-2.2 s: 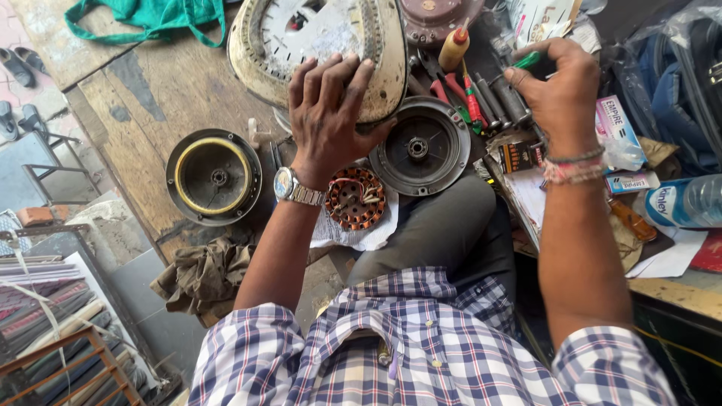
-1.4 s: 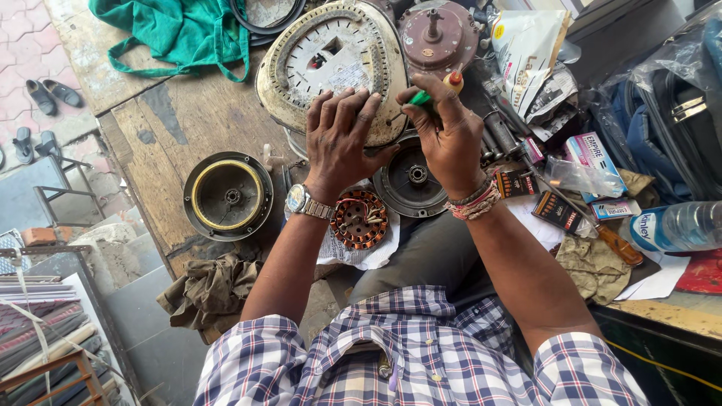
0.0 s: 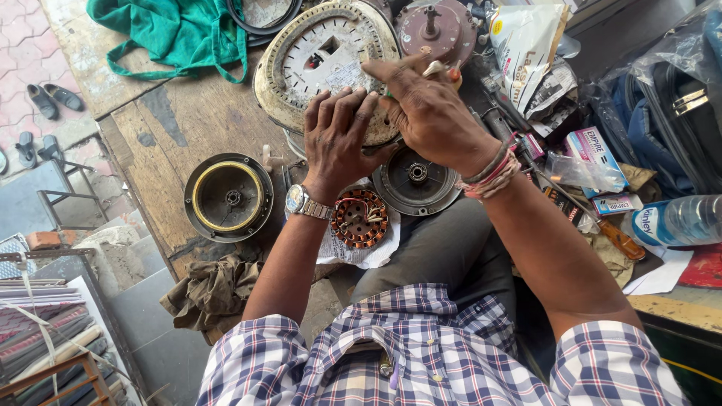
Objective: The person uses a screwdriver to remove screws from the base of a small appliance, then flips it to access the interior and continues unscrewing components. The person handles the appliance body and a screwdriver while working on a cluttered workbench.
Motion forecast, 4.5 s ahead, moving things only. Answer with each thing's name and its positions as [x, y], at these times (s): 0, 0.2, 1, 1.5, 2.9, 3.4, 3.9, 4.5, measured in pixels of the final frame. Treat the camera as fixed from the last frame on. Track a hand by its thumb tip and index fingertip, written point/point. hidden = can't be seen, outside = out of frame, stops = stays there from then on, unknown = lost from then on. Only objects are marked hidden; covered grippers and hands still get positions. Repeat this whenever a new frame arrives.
left hand: [397, 147]/[373, 93] [396, 147]/[375, 94] [396, 148]/[375, 92] [388, 152]/[370, 89] [391, 146]/[356, 81] [391, 147]/[356, 81] [390, 147]/[356, 82] [396, 147]/[358, 86]
right hand: [380, 106]/[372, 69] [373, 105]/[380, 60] [381, 101]/[368, 60] [384, 109]/[406, 104] [382, 92]/[384, 83] [390, 90]/[390, 83] [385, 94]/[382, 90] [386, 94]/[390, 89]

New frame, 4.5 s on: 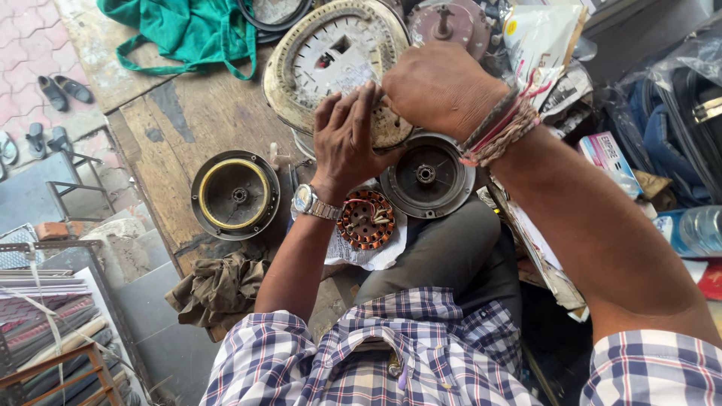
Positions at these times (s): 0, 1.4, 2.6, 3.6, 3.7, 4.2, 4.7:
green-handled screwdriver: hidden [420, 107] [431, 157] [425, 152] [423, 153] [452, 143] [435, 102]
right hand: [396, 94]/[400, 89] [420, 96]/[437, 110] [426, 163]/[430, 145] [438, 156]/[427, 146] [435, 157]/[422, 146] [457, 147]/[458, 137] [431, 101]/[428, 83]

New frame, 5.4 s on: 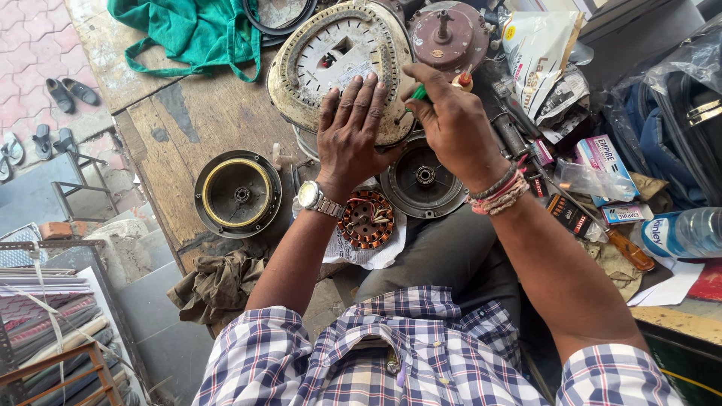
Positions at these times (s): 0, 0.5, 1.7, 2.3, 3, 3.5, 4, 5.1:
green-handled screwdriver: [415, 98] [392, 88] [401, 97] hidden hidden hidden hidden hidden
right hand: [405, 100]/[405, 63] [383, 97]/[387, 55] [383, 105]/[376, 64] [377, 109]/[390, 85] [395, 105]/[416, 99] [390, 111]/[396, 83] [394, 95]/[389, 81] [405, 101]/[419, 92]

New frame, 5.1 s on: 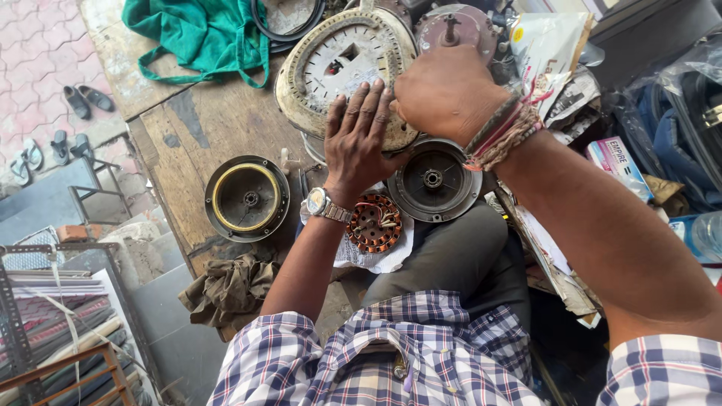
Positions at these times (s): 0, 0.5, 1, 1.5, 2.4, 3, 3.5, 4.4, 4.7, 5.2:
green-handled screwdriver: hidden hidden hidden [433, 131] [439, 144] [416, 150] [428, 143] [432, 138] [440, 121] [428, 102]
left hand: [410, 148]/[386, 89] [409, 146]/[386, 89] [403, 144]/[383, 88] [413, 149]/[386, 80] [407, 151]/[386, 80] [397, 140]/[366, 85] [394, 145]/[367, 84] [409, 141]/[374, 91] stops
right hand: [412, 105]/[426, 95] [395, 105]/[407, 81] [393, 114]/[398, 96] [434, 139]/[433, 124] [433, 151]/[439, 127] [428, 149]/[414, 144] [426, 152]/[422, 138] [433, 144]/[436, 132] [431, 125]/[442, 110] [420, 101]/[428, 86]

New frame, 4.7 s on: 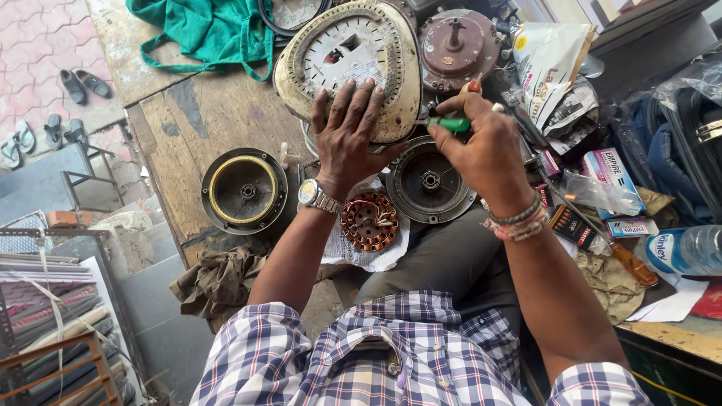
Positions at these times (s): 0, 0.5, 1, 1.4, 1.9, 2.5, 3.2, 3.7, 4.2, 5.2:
green-handled screwdriver: [441, 123] [430, 104] [410, 100] [397, 106] [396, 96] [399, 93] [401, 95] [435, 119] [416, 127] [422, 142]
left hand: [409, 141]/[378, 90] [409, 141]/[378, 88] [409, 140]/[377, 89] [408, 141]/[378, 89] [406, 141]/[379, 90] [407, 140]/[377, 90] [408, 139]/[378, 89] [410, 140]/[378, 86] [409, 144]/[378, 82] [290, 88]/[281, 59]
right hand: [432, 127]/[443, 112] [422, 103]/[430, 88] [399, 103]/[401, 77] [384, 93]/[375, 62] [386, 104]/[386, 63] [386, 100]/[382, 58] [385, 104]/[392, 69] [420, 120]/[429, 105] [419, 133]/[414, 120] [433, 143]/[418, 127]

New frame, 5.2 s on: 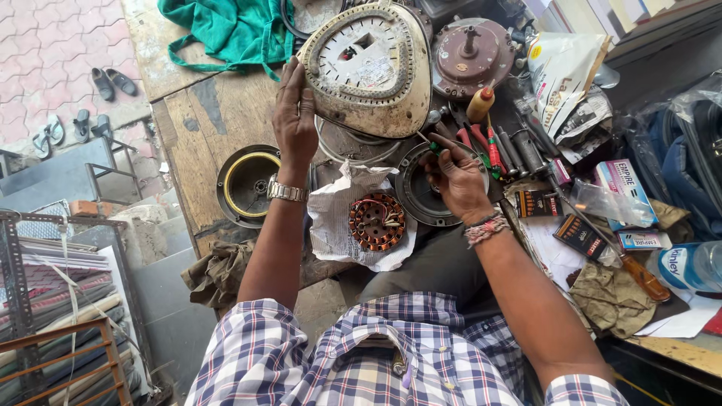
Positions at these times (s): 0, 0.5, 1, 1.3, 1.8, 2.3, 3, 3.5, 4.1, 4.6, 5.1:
green-handled screwdriver: [433, 147] [433, 145] [427, 148] [418, 151] [450, 141] [455, 102] [406, 87] [403, 86] [391, 91] [384, 89] [387, 83]
left hand: [306, 88]/[299, 61] [428, 143]/[388, 76] [430, 132]/[386, 76] [422, 131]/[383, 74] [418, 128]/[383, 74] [417, 127]/[387, 75] [422, 127]/[390, 77] stops
right hand: [444, 148]/[430, 132] [445, 147]/[430, 127] [443, 143]/[420, 125] [434, 148]/[413, 132] [443, 144]/[451, 133] [439, 108]/[442, 90] [398, 97]/[398, 57] [395, 95]/[392, 55] [386, 101]/[374, 67] [379, 94]/[366, 71] [379, 89]/[373, 68]

